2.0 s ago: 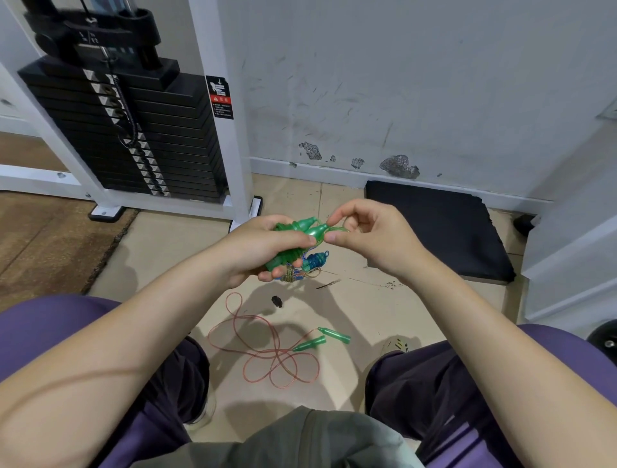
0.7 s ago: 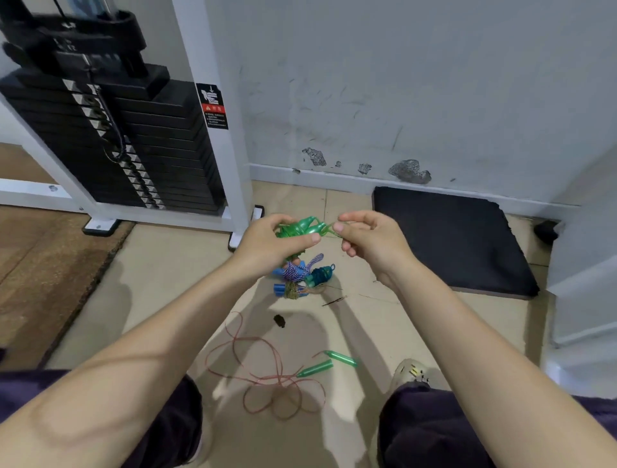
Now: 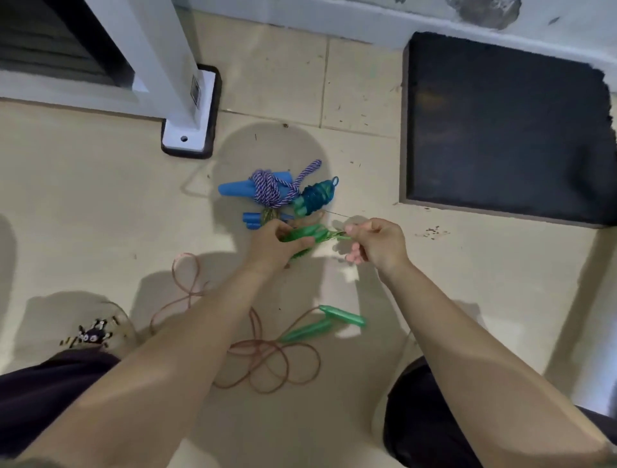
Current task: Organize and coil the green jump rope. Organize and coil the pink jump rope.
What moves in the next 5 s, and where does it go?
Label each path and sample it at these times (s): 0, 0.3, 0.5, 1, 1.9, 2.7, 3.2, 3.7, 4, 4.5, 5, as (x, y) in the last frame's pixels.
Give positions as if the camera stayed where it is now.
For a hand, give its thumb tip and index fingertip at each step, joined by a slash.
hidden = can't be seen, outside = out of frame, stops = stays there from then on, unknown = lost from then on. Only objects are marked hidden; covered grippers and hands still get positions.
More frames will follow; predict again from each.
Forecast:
green jump rope: (307, 237) (310, 222) (309, 233) stops
pink jump rope with green handles: (270, 345) (270, 345) (270, 345) (257, 337) outside hidden hidden hidden hidden hidden hidden
left hand: (312, 239)/(293, 232) (313, 229)/(294, 215) (273, 248)/(258, 245) (211, 303)/(197, 293) (166, 203)/(160, 225) unknown
right hand: (343, 229)/(350, 237) (344, 227)/(349, 223) (329, 246)/(349, 240) (250, 323)/(267, 320) (316, 325)/(273, 337) unknown

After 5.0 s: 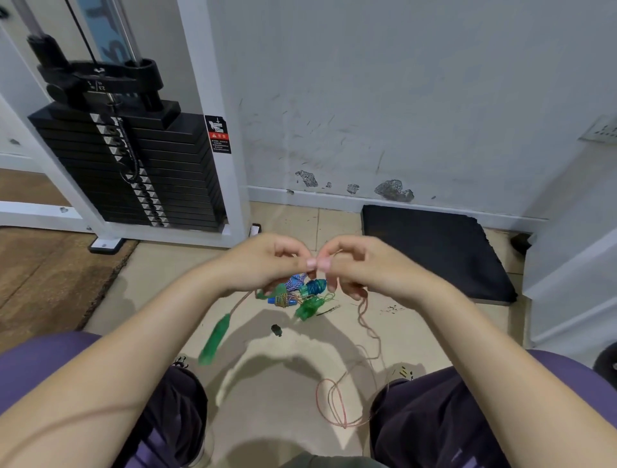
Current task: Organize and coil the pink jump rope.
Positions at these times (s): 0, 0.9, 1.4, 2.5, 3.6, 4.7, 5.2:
pink jump rope with green handles: (299, 285) (294, 263) (297, 269) (297, 265) (321, 282) (322, 284) (322, 273)
left hand: (317, 261)/(310, 274) (308, 281)/(295, 273) (312, 287)/(308, 283) (311, 286)/(290, 282) (324, 276)/(307, 298) (332, 289)/(320, 305) (322, 260)/(323, 284)
right hand: (315, 269)/(322, 272) (351, 239)/(353, 248) (323, 259)/(324, 267) (319, 263)/(320, 262) (327, 242)/(329, 255) (319, 257)/(312, 262) (317, 294)/(311, 253)

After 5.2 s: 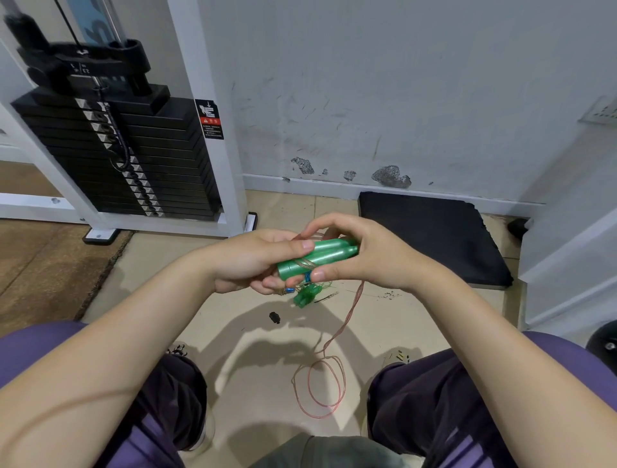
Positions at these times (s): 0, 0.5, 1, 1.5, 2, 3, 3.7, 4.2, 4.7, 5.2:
pink jump rope with green handles: (316, 258) (321, 253) (305, 207) (288, 220) (334, 258) (326, 271) (316, 231) (286, 198) (288, 182) (289, 200)
left hand: (317, 244)/(318, 269) (316, 246)/(315, 267) (300, 199)/(298, 226) (285, 216)/(262, 231) (342, 258)/(333, 270) (323, 265)/(315, 281) (310, 234)/(311, 242) (275, 201)/(276, 211) (271, 185)/(278, 198) (279, 200)/(281, 214)
right hand: (311, 279)/(305, 238) (314, 267)/(309, 241) (308, 245)/(305, 247) (305, 246)/(324, 261) (334, 212)/(347, 231) (321, 217)/(325, 237) (328, 212)/(321, 228) (303, 240)/(325, 261) (330, 233)/(326, 256) (308, 237)/(327, 255)

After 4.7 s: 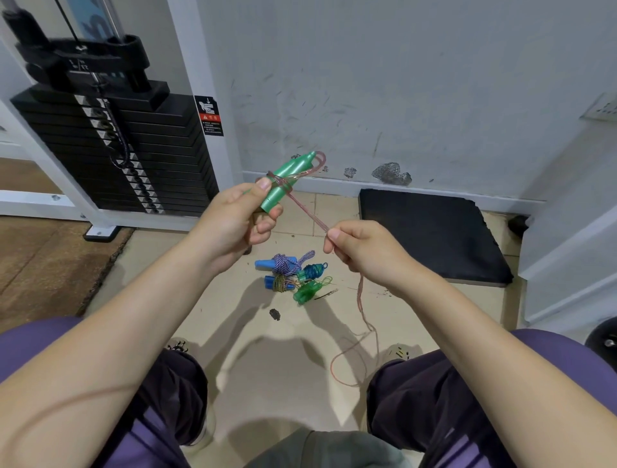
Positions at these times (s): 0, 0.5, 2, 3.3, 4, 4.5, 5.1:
pink jump rope with green handles: (287, 178) (289, 197) (298, 211) (322, 270) (316, 210) (312, 247) (313, 267)
left hand: (271, 181)/(277, 194) (278, 197)/(281, 211) (293, 212)/(295, 236) (320, 273)/(302, 288) (309, 217)/(304, 236) (308, 248)/(291, 268) (330, 253)/(313, 288)
right hand: (330, 230)/(326, 252) (308, 234)/(327, 252) (317, 244)/(325, 240) (309, 245)/(324, 238) (325, 230)/(315, 221) (327, 215)/(334, 230) (311, 227)/(319, 244)

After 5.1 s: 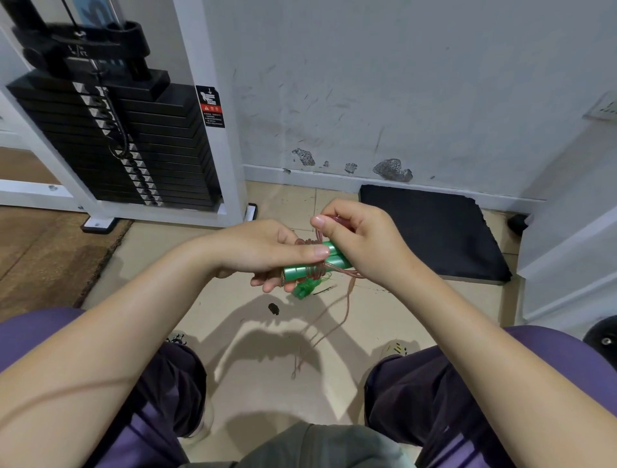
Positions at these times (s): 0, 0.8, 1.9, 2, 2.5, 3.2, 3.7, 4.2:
pink jump rope with green handles: (316, 261) (315, 206) (315, 256) (315, 255) (320, 245) (318, 243) (318, 251) (305, 208)
left hand: (335, 247)/(316, 282) (316, 207)/(312, 227) (334, 258)/(317, 267) (331, 266)/(314, 269) (334, 257)/(311, 260) (329, 258)/(301, 259) (329, 268)/(308, 264) (321, 214)/(303, 232)
right hand: (315, 220)/(323, 238) (323, 204)/(316, 219) (316, 215)/(325, 234) (317, 217)/(326, 236) (327, 207)/(336, 233) (323, 210)/(334, 227) (315, 226)/(331, 228) (322, 215)/(313, 208)

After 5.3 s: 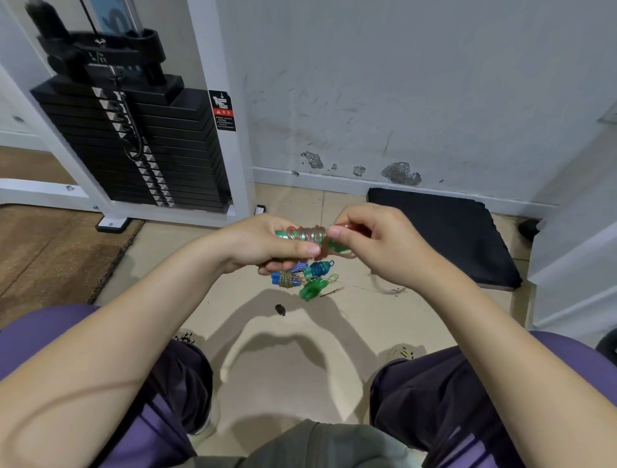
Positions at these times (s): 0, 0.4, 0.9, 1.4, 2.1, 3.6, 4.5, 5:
pink jump rope with green handles: (311, 238) (319, 252) (317, 260) (319, 242) (289, 209) (308, 252) (300, 249) (297, 247)
left hand: (325, 253)/(307, 259) (327, 271)/(323, 265) (333, 272)/(318, 271) (329, 256)/(327, 229) (301, 207)/(293, 198) (326, 241)/(318, 253) (321, 238)/(314, 248) (318, 235)/(312, 244)
right hand: (329, 230)/(337, 241) (324, 227)/(337, 242) (316, 237)/(330, 240) (353, 189)/(323, 236) (322, 229)/(340, 253) (357, 204)/(363, 208) (350, 228)/(360, 222) (341, 258)/(340, 254)

